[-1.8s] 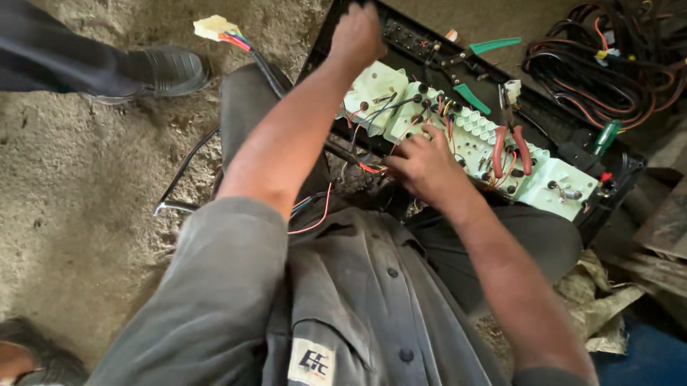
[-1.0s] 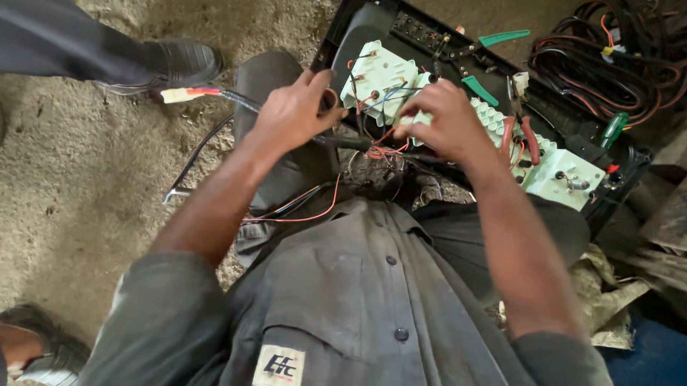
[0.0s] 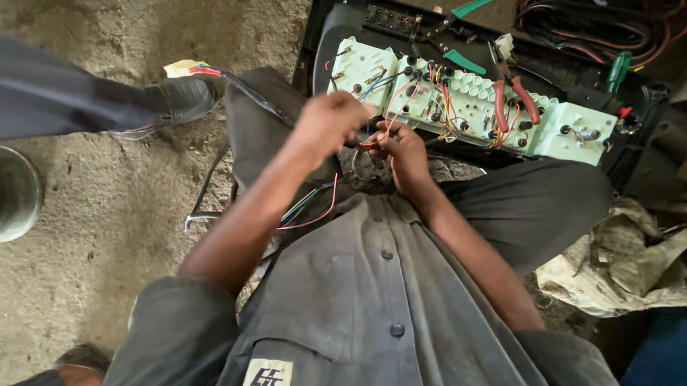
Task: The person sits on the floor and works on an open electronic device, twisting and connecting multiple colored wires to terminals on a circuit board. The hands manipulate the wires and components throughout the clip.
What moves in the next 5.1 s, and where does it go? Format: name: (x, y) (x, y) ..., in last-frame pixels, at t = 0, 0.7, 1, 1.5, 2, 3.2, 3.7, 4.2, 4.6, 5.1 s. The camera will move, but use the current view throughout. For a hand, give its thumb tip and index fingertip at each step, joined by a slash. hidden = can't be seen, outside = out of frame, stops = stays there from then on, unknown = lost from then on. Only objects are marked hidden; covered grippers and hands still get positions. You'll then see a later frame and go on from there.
roll of black electrical tape: (315, 105) (333, 98) (340, 96) (334, 131) (337, 85) (323, 109) (346, 100) (350, 88) (331, 98) (340, 95)
black wiring harness with white connector: (363, 143) (345, 135) (342, 128) (341, 122) (336, 121) stops
left hand: (363, 107)/(357, 113) (347, 108)/(340, 105) (351, 99)/(343, 92) (357, 167)/(346, 103) (339, 91)/(343, 93) (335, 117)/(333, 110) (358, 108)/(342, 103) (337, 85)/(343, 77) (326, 105)/(330, 94) (343, 113)/(339, 89)
right hand: (383, 136)/(380, 128) (366, 129)/(369, 119) (350, 121)/(346, 115) (351, 112)/(344, 104) (348, 111)/(342, 109) (344, 109)/(340, 110) (338, 117)/(338, 110) (346, 108)/(343, 113) (341, 108)/(339, 108) (339, 106)/(334, 102)

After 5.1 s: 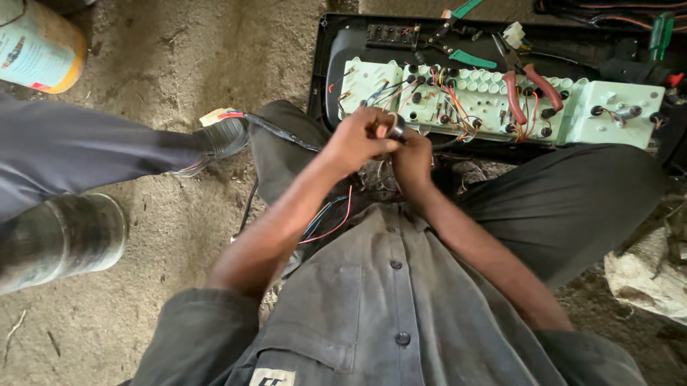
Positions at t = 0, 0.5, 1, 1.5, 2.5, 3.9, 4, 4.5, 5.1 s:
roll of black electrical tape: (391, 128) (386, 118) (373, 127) (392, 112) hidden (391, 135) (385, 138) (395, 121) (406, 123)
black wiring harness with white connector: (381, 152) (374, 148) (378, 148) (382, 148) (382, 144) (383, 141) (384, 142) (385, 139) (384, 146)
left hand: (396, 145)/(389, 121) (376, 131)/(385, 108) (380, 134)/(370, 129) (404, 129)/(383, 99) (389, 116)/(379, 115) (398, 119)/(383, 117) (394, 116)/(380, 119) (393, 127)/(395, 117) (400, 112)/(392, 110)
right hand: (388, 136)/(382, 132) (381, 131)/(378, 135) (386, 129)/(386, 130) (386, 135)/(380, 134) (383, 139)/(379, 139) (380, 142)/(394, 122) (382, 141)/(391, 122) (391, 117)/(398, 115) (396, 112)/(390, 118)

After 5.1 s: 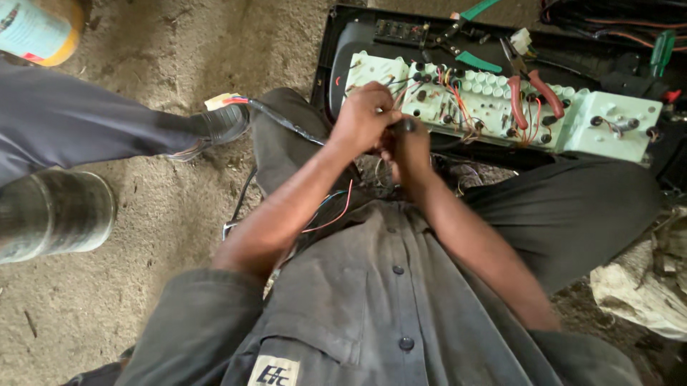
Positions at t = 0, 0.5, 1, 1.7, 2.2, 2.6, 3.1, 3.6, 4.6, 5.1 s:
roll of black electrical tape: (405, 125) (391, 136) (396, 134) (393, 128) (376, 121) (370, 140) (369, 138) (388, 136) (369, 136) (370, 144)
left hand: (399, 115)/(392, 111) (395, 121)/(384, 116) (397, 123)/(394, 119) (386, 130)/(392, 116) (374, 129)/(381, 109) (369, 134)/(363, 131) (366, 134)/(381, 128) (381, 127)/(393, 117) (371, 129)/(383, 124) (378, 163)/(372, 143)
right hand: (395, 115)/(388, 119) (386, 144)/(401, 121) (390, 137)/(387, 116) (392, 131)/(398, 115) (372, 136)/(376, 123) (375, 126)/(376, 127) (390, 127)/(387, 125) (404, 152)/(394, 144) (385, 149)/(384, 137) (385, 144)/(381, 143)

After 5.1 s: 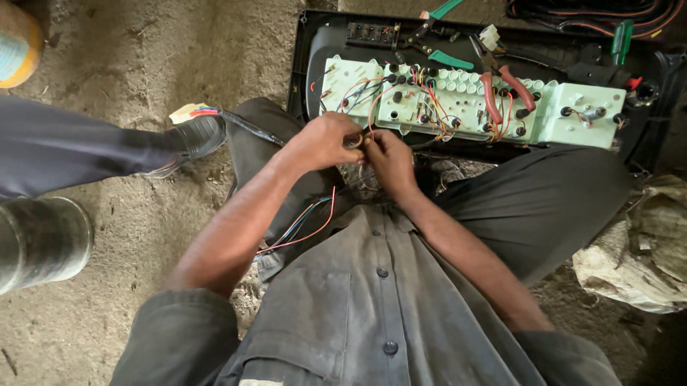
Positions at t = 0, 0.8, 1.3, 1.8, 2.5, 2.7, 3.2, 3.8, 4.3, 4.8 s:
roll of black electrical tape: (352, 140) (363, 137) (369, 140) (376, 143) (371, 123) (375, 124) (384, 126) (384, 138) hidden hidden
left hand: (361, 158)/(354, 140) (367, 149)/(369, 134) (365, 143)/(360, 142) (384, 160)/(377, 151) (365, 143)/(366, 125) (364, 142)/(357, 131) (385, 140)/(367, 112) (383, 143)/(375, 134) (379, 143)/(358, 146) (384, 125)/(366, 125)

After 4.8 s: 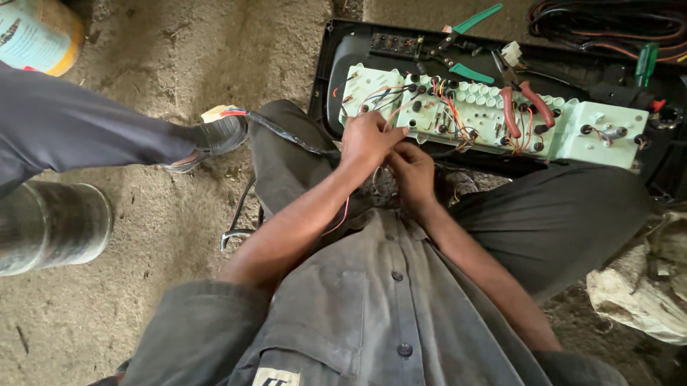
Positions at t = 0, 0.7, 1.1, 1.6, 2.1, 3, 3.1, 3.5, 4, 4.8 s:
roll of black electrical tape: hidden (391, 147) (400, 142) (396, 145) (392, 147) (396, 149) (415, 145) (410, 143) (405, 141) (396, 134)
left hand: (403, 133)/(385, 132) (399, 123)/(382, 131) (399, 142)/(407, 137) (405, 137)/(398, 129) (407, 130)/(394, 131) (409, 135)/(393, 129) (408, 129)/(396, 129) (401, 150)/(398, 137) (404, 129)/(395, 127) (390, 137)/(391, 131)
right hand: (389, 153)/(387, 154) (387, 145)/(396, 136) (393, 137)/(390, 130) (384, 148)/(401, 136) (401, 142)/(405, 136) (400, 143)/(403, 138) (402, 139)/(396, 136) (388, 152)/(399, 139) (395, 139)/(391, 134) (393, 145)/(397, 136)

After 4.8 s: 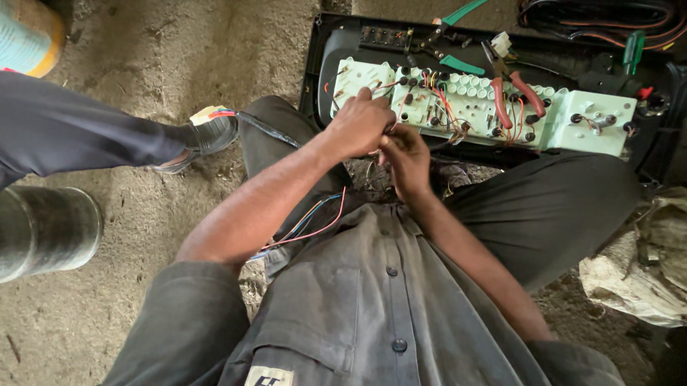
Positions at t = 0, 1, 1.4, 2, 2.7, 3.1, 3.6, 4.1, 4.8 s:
roll of black electrical tape: (388, 129) (390, 44) (390, 50) (389, 50) (389, 50) (389, 50) (389, 50) (389, 50) hidden
black wiring harness with white connector: (378, 148) (377, 158) (375, 160) (375, 161) (362, 166) (369, 166) (369, 163) (384, 165) (383, 163)
left hand: (382, 131)/(382, 126) (398, 34)/(399, 31) (390, 35)/(375, 33) (344, 171)/(344, 158) (340, 170)/(359, 157) (346, 174)/(356, 158) (347, 174)/(348, 151) (373, 171)/(369, 165) (373, 160)/(368, 154)
right hand: (385, 140)/(388, 130) (418, 158)/(419, 152) (394, 187)/(403, 169) (438, 143)/(439, 140) (375, 176)/(355, 138) (409, 187)/(389, 162) (394, 182)/(383, 154) (415, 168)/(412, 154) (416, 160)/(415, 159)

